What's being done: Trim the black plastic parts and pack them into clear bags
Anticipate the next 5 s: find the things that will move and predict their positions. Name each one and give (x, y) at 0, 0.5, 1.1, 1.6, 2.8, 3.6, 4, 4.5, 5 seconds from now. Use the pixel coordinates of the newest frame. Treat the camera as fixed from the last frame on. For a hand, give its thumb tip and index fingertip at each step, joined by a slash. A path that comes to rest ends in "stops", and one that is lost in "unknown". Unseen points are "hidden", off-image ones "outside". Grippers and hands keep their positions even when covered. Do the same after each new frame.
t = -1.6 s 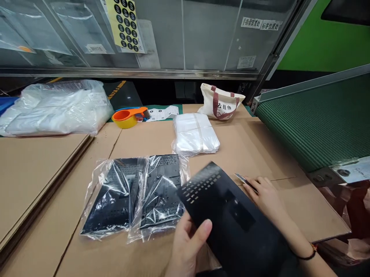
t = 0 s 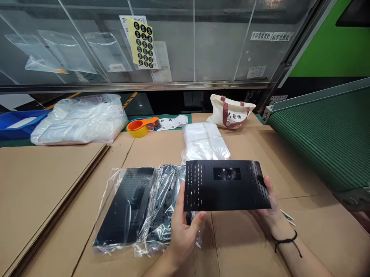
black vented plastic panel: (225, 185) (220, 185) (213, 182) (209, 189) (218, 185) (246, 147) (252, 153) (255, 154) (243, 161)
left hand: (199, 209)/(182, 184) (192, 202)/(176, 181) (186, 199)/(172, 179) (178, 201)/(171, 178) (189, 207)/(171, 181) (182, 202)/(179, 182) (211, 155)/(223, 156) (200, 150)/(201, 156) (206, 151)/(202, 149)
right hand: (263, 175)/(245, 178) (266, 187)/(242, 183) (246, 182)/(234, 179) (235, 191)/(238, 178) unknown

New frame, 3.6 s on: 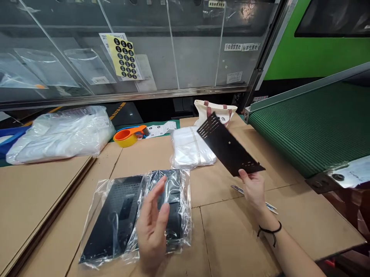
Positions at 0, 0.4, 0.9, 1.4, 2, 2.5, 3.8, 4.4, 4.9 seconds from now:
black vented plastic panel: (228, 146) (234, 152) (236, 152) (225, 160) (215, 165) (225, 179) (231, 192) (238, 183) (212, 193)
clear plastic bag: hidden hidden hidden (189, 151) (187, 149) (185, 158) (225, 174) (236, 178) (215, 185)
left hand: (166, 204)/(162, 185) (195, 157)/(207, 157) (187, 154)/(189, 159) (194, 154)/(191, 153) (190, 134)/(188, 135) (186, 153)/(186, 164) (229, 197)/(232, 176) (242, 255)/(256, 235) (229, 271)/(220, 267)
right hand: (239, 169)/(237, 168) (246, 164)/(243, 162) (250, 163)/(242, 161) (236, 175)/(230, 170) (226, 183)/(223, 182) (254, 192)/(245, 185) (233, 222)/(233, 209) (236, 225)/(235, 228) (238, 233)/(220, 220)

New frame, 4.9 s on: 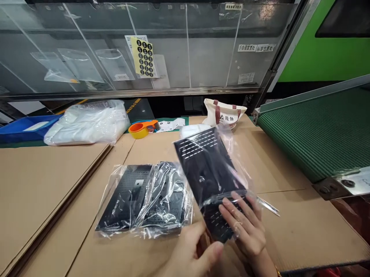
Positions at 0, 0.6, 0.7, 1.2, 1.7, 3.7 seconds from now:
black vented plastic panel: (213, 183) (221, 186) (222, 171) (181, 189) (166, 196) (172, 205)
clear plastic bag: (216, 177) (224, 187) (225, 171) (183, 195) (168, 200) (172, 209)
stack of bagged black panels: (164, 197) (164, 197) (164, 197) (164, 197) (164, 197) (178, 210)
left hand: (223, 250)/(215, 249) (213, 245)/(218, 244) (195, 219)/(196, 202) (171, 193)/(171, 179) (157, 195)/(156, 183) (164, 219)/(166, 211)
right hand: (234, 221)/(218, 208) (235, 213)/(227, 201) (232, 209)/(226, 197) (208, 232)/(205, 228) (206, 225)/(202, 215) (189, 216)/(191, 196)

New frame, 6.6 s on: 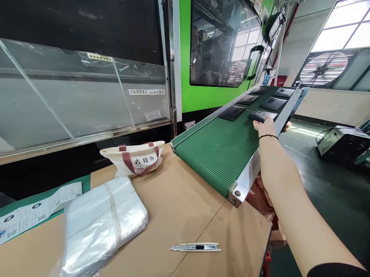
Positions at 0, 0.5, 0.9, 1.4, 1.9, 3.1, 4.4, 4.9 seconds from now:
black vented plastic panel: (263, 116) (264, 100) (178, 228) outside outside outside outside outside
right hand: (266, 112)/(262, 114) (251, 114)/(253, 111) outside (145, 262)/(139, 266) outside outside outside outside

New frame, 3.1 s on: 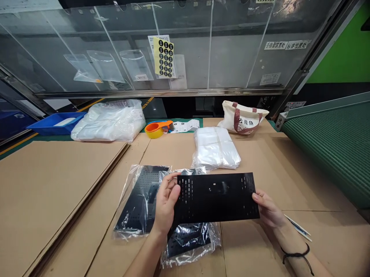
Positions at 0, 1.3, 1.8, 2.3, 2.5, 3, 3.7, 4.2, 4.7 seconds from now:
black vented plastic panel: (215, 198) (219, 185) (213, 192) (218, 185) (214, 190) (261, 157) (267, 158) (264, 159) (259, 160)
left hand: (179, 185)/(179, 174) (178, 182)/(180, 171) (184, 195)/(180, 168) (194, 192)/(182, 166) (176, 189)/(172, 164) (212, 164)/(215, 160) (209, 161)/(209, 161) (215, 153)/(215, 157) (218, 153)/(213, 154)
right hand: (252, 196)/(243, 196) (262, 195)/(238, 187) (250, 197)/(241, 187) (241, 194)/(253, 175) (245, 198)/(235, 189) (272, 176)/(268, 170) (279, 178)/(273, 170) (276, 179)/(269, 172) (271, 179)/(266, 172)

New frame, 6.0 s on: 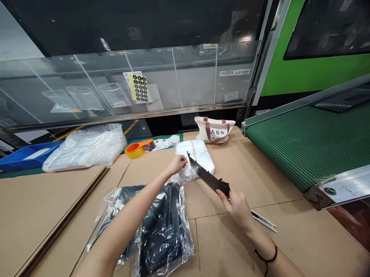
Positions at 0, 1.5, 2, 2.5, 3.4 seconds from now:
black vented plastic panel: (208, 177) (204, 201) (221, 193) (176, 206) (115, 222)
clear plastic bag: (188, 165) (195, 187) (220, 189) (178, 212) (115, 225)
left hand: (190, 159)/(189, 160) (221, 203)/(220, 186) (225, 275)/(226, 224) (162, 214)/(173, 211) (94, 227)/(92, 227)
right hand: (218, 191)/(218, 190) (213, 226)/(217, 219) unknown

